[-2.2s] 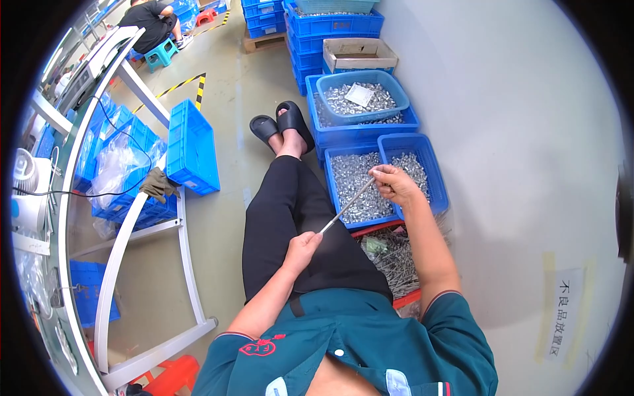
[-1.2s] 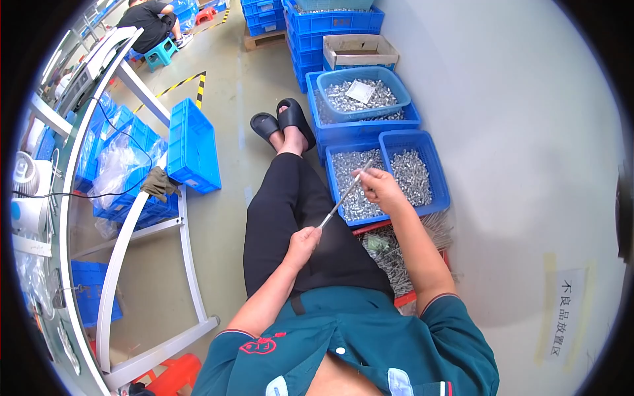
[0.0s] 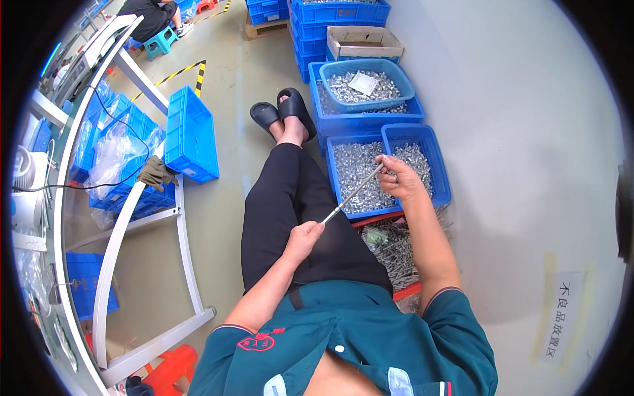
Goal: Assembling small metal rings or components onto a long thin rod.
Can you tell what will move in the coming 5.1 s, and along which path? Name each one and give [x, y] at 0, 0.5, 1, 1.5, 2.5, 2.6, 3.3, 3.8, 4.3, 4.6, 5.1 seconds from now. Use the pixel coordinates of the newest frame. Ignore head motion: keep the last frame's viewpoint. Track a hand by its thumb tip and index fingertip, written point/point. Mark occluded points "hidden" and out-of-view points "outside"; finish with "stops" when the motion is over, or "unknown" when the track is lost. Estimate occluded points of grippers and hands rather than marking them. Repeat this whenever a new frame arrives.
long thin metal rod: [352, 195] [347, 195] [344, 164] [334, 181] [363, 169] [362, 167] [351, 176] [335, 177] [340, 183] [344, 188] [350, 178]
handful of small metal rings: [390, 175] [382, 181] [374, 192] [382, 175] [419, 131] [415, 130] [397, 141] [385, 147] [386, 154] [389, 158] [381, 165]
left hand: [321, 225]/[316, 238] [322, 223]/[317, 237] [319, 202]/[316, 219] [307, 220]/[304, 239] [330, 206]/[327, 221] [330, 204]/[329, 220] [323, 216]/[319, 232] [299, 221]/[294, 239] [300, 220]/[294, 236] [302, 222]/[294, 237] [311, 211]/[304, 225]
right hand: [385, 158]/[379, 158] [370, 162]/[368, 163] [366, 177]/[358, 178] [381, 156]/[375, 156] [416, 101]/[406, 102] [413, 100]/[404, 103] [392, 120]/[386, 122] [386, 133]/[375, 129] [392, 140]/[382, 140] [386, 147]/[381, 146] [384, 138]/[385, 139]

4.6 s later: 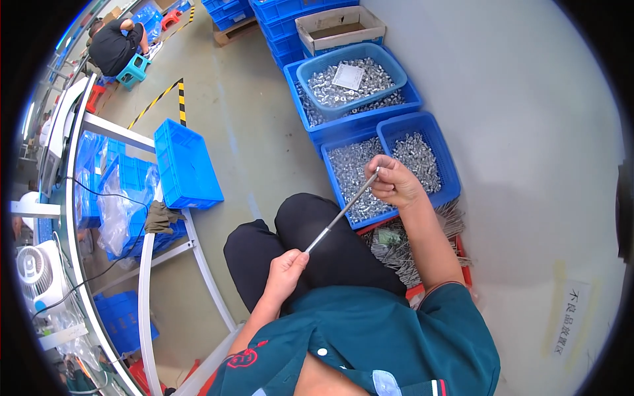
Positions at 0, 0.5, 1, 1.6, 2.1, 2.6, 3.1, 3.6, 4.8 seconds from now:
long thin metal rod: [343, 212] [348, 201] [351, 177] [348, 201] [347, 191] [344, 193] [347, 203] stops
handful of small metal rings: [384, 181] [377, 188] [371, 194] [386, 175] [385, 183] [385, 191] [387, 177] stops
left hand: [306, 255]/[302, 270] [314, 244]/[310, 258] [318, 227]/[316, 244] [312, 243]/[309, 257] [317, 237]/[313, 252] [314, 240]/[311, 255] stops
right hand: [380, 170]/[374, 169] [376, 161]/[378, 161] [365, 179]/[353, 182] [387, 151]/[378, 160] [345, 190]/[344, 190] [377, 176]/[371, 170] [385, 154]/[379, 152] [377, 158]/[370, 165] [373, 164]/[368, 167]

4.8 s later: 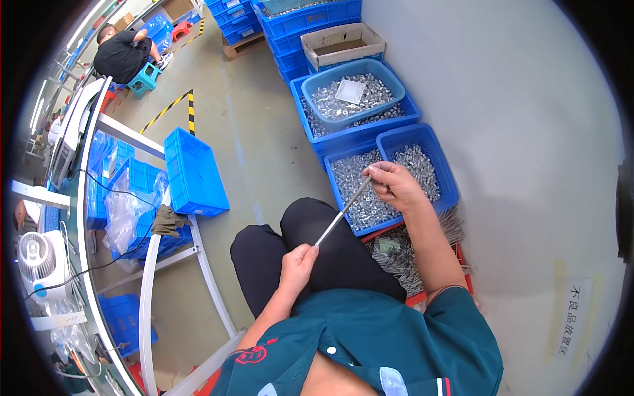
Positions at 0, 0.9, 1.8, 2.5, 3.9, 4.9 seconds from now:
long thin metal rod: [344, 211] [351, 210] [348, 206] [346, 206] [348, 207] [357, 201]
left hand: [315, 248]/[312, 262] [316, 250]/[313, 263] [317, 248]/[313, 261] [315, 248]/[312, 262] [318, 246]/[316, 261] [329, 240]/[327, 251]
right hand: [371, 170]/[367, 174] [386, 159]/[380, 158] [382, 157]/[368, 174] [384, 158]/[376, 161] [369, 172]/[368, 175] [384, 172]/[381, 176]

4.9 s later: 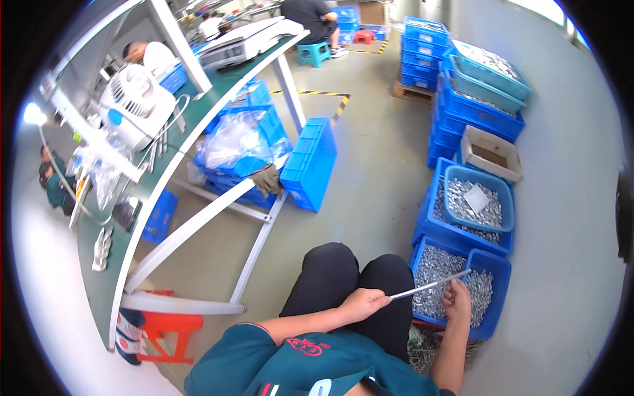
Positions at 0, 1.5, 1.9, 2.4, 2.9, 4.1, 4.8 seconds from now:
right hand: [458, 278]/[453, 280] [441, 276]/[437, 272] [483, 257]/[476, 272] [483, 250]/[475, 267] [481, 255]/[474, 272] [462, 267]/[456, 278] [478, 255]/[475, 273]

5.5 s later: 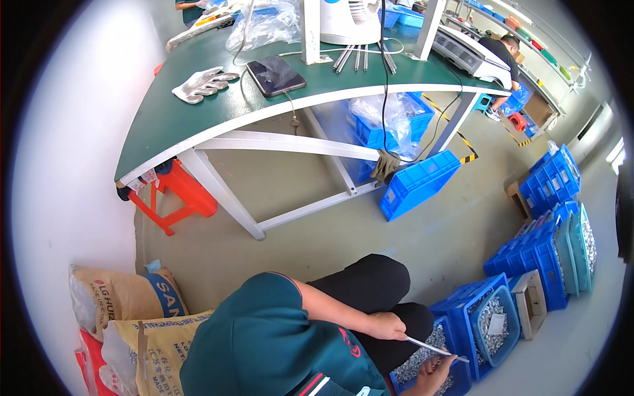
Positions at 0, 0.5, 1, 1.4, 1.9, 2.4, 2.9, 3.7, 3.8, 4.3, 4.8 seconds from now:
right hand: [452, 357]/[445, 352] [466, 374]/[456, 375] [478, 367]/[463, 371] [467, 369]/[464, 370] [452, 360]/[448, 361] [459, 361]/[453, 363] [472, 364]/[465, 367] [473, 369]/[465, 367] [472, 370]/[464, 369] [472, 368]/[465, 365] [453, 362]/[450, 357]

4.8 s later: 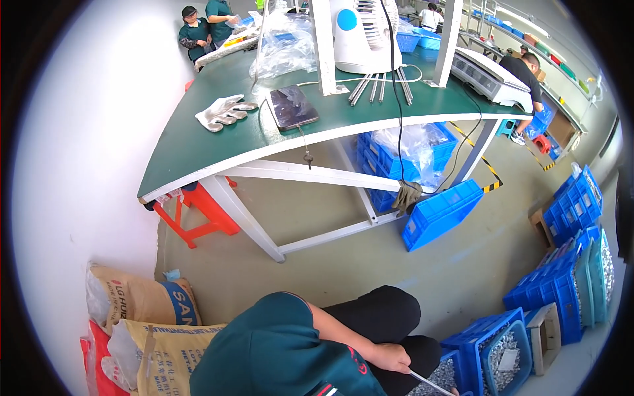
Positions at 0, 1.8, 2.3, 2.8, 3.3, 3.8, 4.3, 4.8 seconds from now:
right hand: outside/[454, 391] outside outside outside outside outside/[482, 395] outside outside

